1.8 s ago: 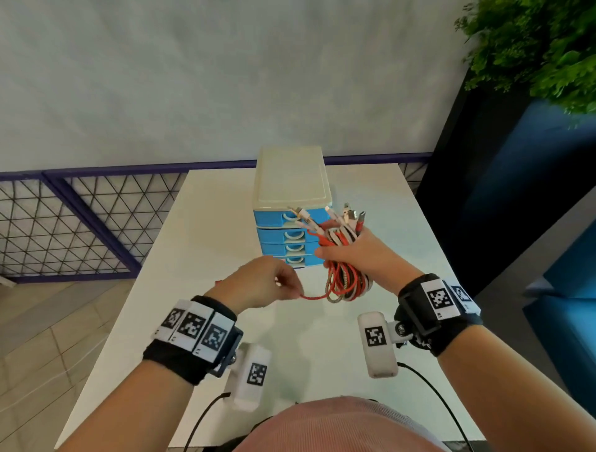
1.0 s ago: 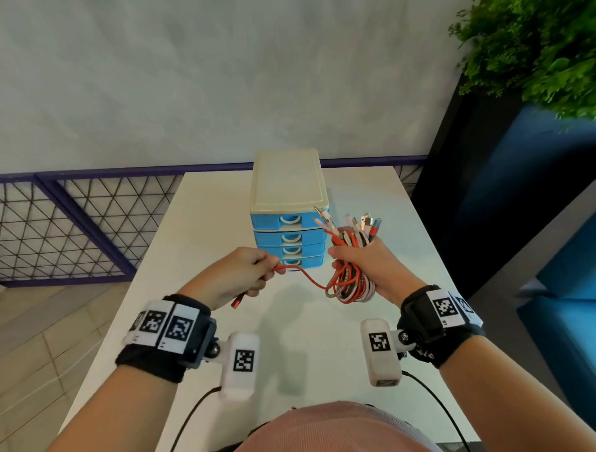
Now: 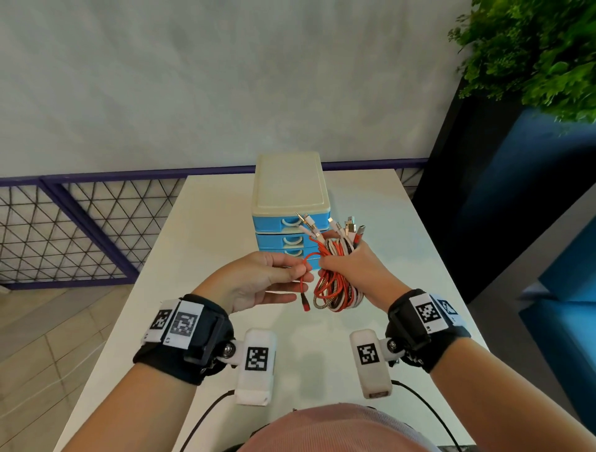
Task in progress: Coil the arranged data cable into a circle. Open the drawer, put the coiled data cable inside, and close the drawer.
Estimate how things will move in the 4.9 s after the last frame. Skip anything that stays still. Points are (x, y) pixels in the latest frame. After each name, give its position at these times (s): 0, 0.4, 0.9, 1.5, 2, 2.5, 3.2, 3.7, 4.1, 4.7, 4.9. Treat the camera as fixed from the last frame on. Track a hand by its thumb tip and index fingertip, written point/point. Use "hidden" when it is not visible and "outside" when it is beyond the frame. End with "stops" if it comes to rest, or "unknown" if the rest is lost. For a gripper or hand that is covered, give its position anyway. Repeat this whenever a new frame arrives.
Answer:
bundle of red and white data cables: (336, 272) (324, 273) (331, 284) (325, 306) (324, 298) (325, 305) (295, 279) (301, 281) (301, 287) (299, 249) (289, 239)
left hand: (306, 269)/(312, 269) (313, 260)/(314, 255) (297, 271)/(303, 242) (310, 280)/(328, 256) (306, 287)/(313, 268) (311, 293)/(315, 274) (282, 281)/(287, 261) (297, 302)/(305, 286) (294, 310)/(303, 299) (291, 234)/(289, 223) (257, 214)/(270, 207)
right hand: (318, 259)/(319, 239) (301, 262)/(302, 236) (310, 283)/(306, 270) (300, 298)/(292, 300) (293, 291)/(293, 293) (294, 295)/(289, 288) (286, 306)/(293, 232) (312, 285)/(305, 268) (310, 297)/(297, 280) (318, 249)/(310, 240) (311, 242)/(299, 231)

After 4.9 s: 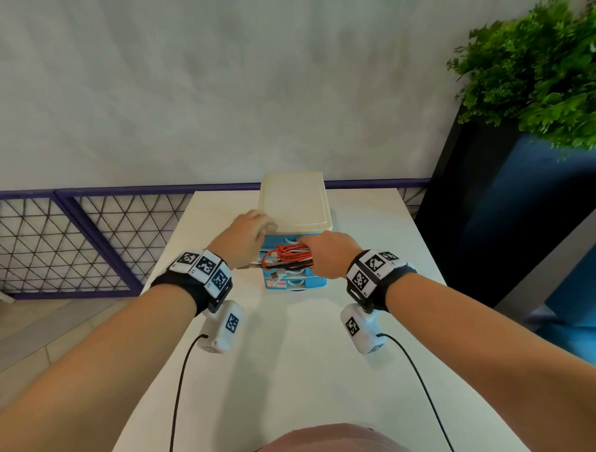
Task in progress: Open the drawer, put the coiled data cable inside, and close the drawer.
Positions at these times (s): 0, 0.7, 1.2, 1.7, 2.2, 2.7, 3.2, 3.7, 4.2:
bundle of red and white data cables: (292, 257) (305, 256) (315, 238) (291, 244) (290, 244) (287, 244) (292, 244) (288, 253) (292, 244)
blue plastic top drawer: (294, 240) (294, 246) (297, 270) (286, 271) stops
left hand: (261, 232)/(274, 226) (268, 247)/(273, 229) (271, 275)/(273, 228) (277, 240)/(292, 233) (283, 245)/(279, 249) (284, 245)/(268, 238) (278, 246)/(269, 258) (280, 250)/(276, 227) (280, 286)/(283, 228)
right hand: (312, 261)/(301, 250) (329, 269)/(318, 261) (343, 244)/(344, 241) (308, 252)/(313, 251) (296, 260)/(309, 257) (289, 262)/(299, 247) (282, 260)/(292, 263) (296, 255)/(289, 250) (290, 264)/(286, 267)

